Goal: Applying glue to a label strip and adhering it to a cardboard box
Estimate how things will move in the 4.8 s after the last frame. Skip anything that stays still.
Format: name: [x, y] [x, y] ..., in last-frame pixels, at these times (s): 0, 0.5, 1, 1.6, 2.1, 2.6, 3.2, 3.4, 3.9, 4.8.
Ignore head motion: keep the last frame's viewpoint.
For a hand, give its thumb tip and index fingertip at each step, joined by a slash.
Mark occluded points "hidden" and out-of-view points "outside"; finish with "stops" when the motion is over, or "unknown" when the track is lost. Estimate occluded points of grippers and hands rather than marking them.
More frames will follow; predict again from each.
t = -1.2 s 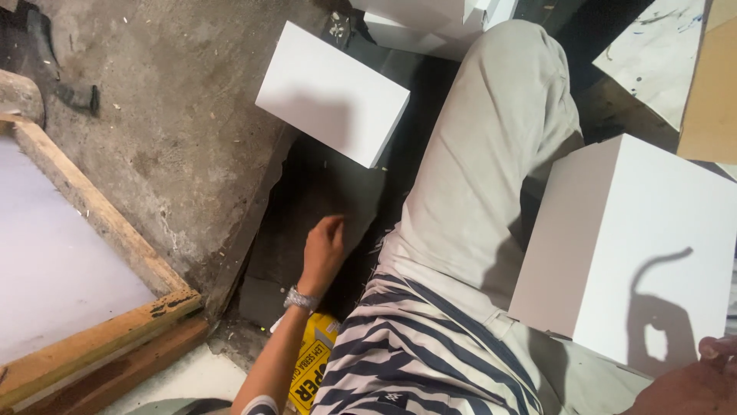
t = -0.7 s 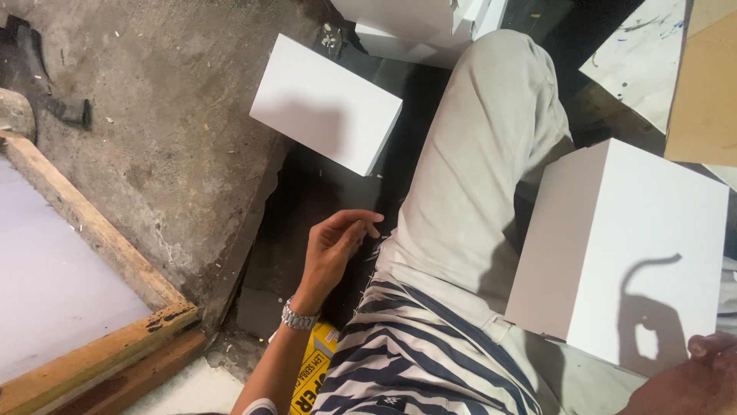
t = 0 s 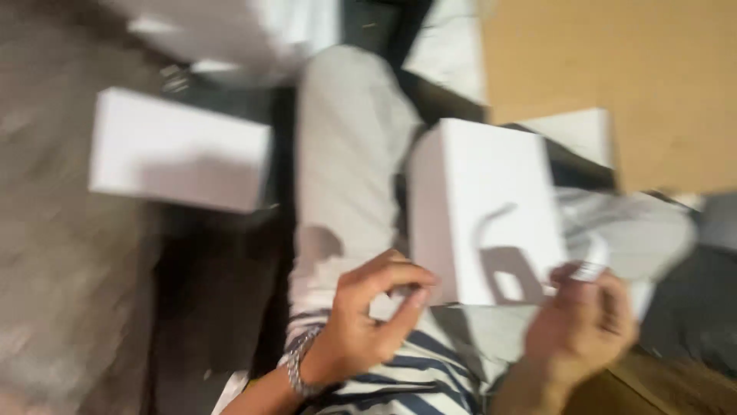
white cardboard box: [486, 213] [486, 213] [486, 213] [486, 213] [486, 213] [486, 213] [486, 213] [486, 213] [486, 213] [491, 228]
white printed label strip: [595, 254] [596, 268] [582, 246] [570, 225] [544, 245] [577, 375] [593, 403] [593, 405] [556, 367] [529, 335]
left hand: [421, 288]/[432, 280] [565, 307]/[569, 297] [563, 284]/[564, 282] [545, 270]/[550, 272] [513, 286]/[515, 286] [567, 407]/[530, 408] outside [563, 414]/[552, 413] [517, 367]/[523, 368] [484, 349]/[490, 352]
right hand: [584, 281]/[580, 279] [572, 311]/[558, 302] [560, 291]/[548, 287] [566, 288]/[574, 280] [644, 309]/[617, 308] [610, 308]/[580, 272] [600, 325]/[576, 314] [608, 328]/[590, 329] [604, 346]/[590, 341] [578, 337]/[565, 332]

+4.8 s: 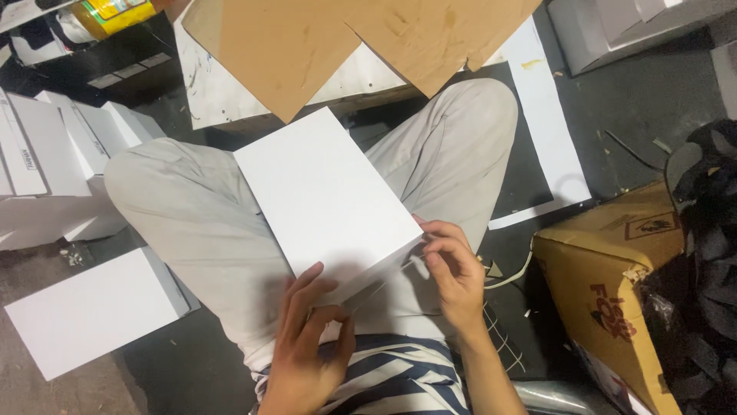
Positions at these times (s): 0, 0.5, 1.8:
white cardboard box: [327, 205] [323, 207] [297, 196]
white printed label strip: [382, 280] [378, 287] [261, 182]
left hand: [347, 319]/[345, 320] [335, 322]/[331, 330] [219, 215]/[203, 223]
right hand: [431, 252]/[424, 254] [433, 262]/[427, 265] [318, 148]/[316, 145]

